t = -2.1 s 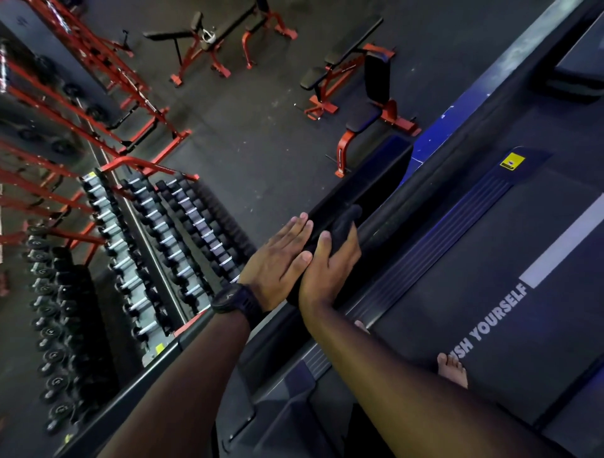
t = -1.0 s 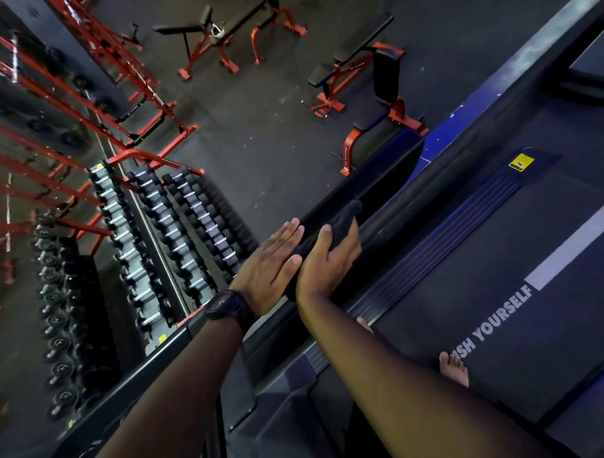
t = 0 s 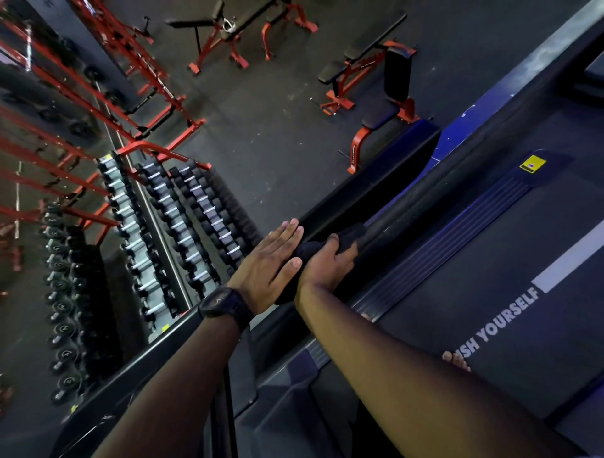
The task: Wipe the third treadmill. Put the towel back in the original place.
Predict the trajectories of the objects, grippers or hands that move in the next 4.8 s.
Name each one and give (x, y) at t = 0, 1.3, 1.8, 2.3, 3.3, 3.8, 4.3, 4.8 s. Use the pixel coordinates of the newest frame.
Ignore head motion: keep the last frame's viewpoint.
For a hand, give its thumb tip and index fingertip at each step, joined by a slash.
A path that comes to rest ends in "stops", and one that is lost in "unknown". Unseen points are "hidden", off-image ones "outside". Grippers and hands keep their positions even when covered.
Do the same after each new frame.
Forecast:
dark folded towel: (319, 250) (311, 256) (291, 263) (291, 274) (264, 285) (256, 309) (239, 309) (299, 239)
left hand: (297, 256)/(298, 226) (282, 272)/(281, 238) (268, 290)/(264, 253) (251, 297)/(251, 262) (227, 301)/(231, 273) (221, 323)/(222, 290) (228, 325)/(218, 290) (308, 252)/(290, 227)
right hand: (335, 234)/(350, 235) (320, 243)/(340, 240) (285, 260)/(314, 245) (306, 255)/(327, 254) (263, 276)/(293, 264) (284, 290)/(291, 299) (260, 296)/(268, 280) (311, 225)/(329, 214)

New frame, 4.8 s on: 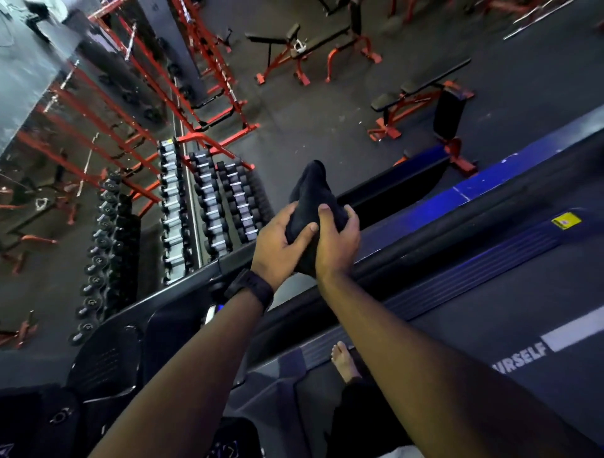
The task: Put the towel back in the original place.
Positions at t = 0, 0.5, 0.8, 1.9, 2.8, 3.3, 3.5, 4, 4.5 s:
dark folded towel: (311, 215) (424, 146) (520, 102) outside hidden hidden hidden hidden hidden
left hand: (315, 225)/(306, 204) (415, 137)/(410, 141) (502, 84)/(499, 83) outside unknown
right hand: (322, 204)/(341, 204) (462, 127)/(485, 141) (575, 75)/(598, 96) unknown

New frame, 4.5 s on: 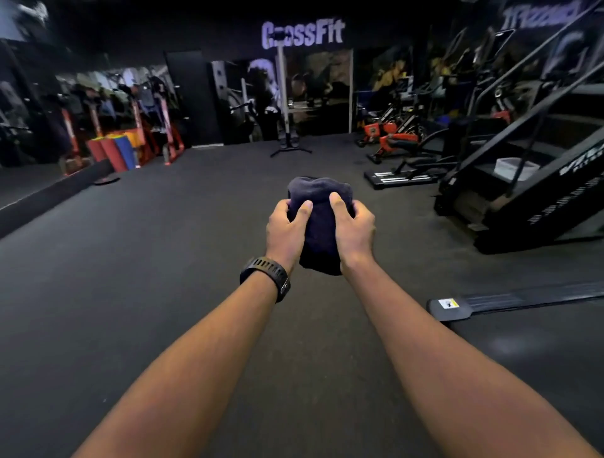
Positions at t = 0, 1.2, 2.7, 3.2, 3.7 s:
dark folded towel: (321, 225) (389, 128) (489, 121) (511, 138) (518, 156)
left hand: (309, 201)/(306, 207) (388, 118)/(388, 122) (489, 115)/(489, 118) (513, 134)/(511, 137) (520, 151)/(518, 154)
right hand: (334, 196)/(332, 212) (397, 116)/(396, 124) (498, 114)/(496, 119) (522, 135)/(517, 137) (529, 152)/(525, 156)

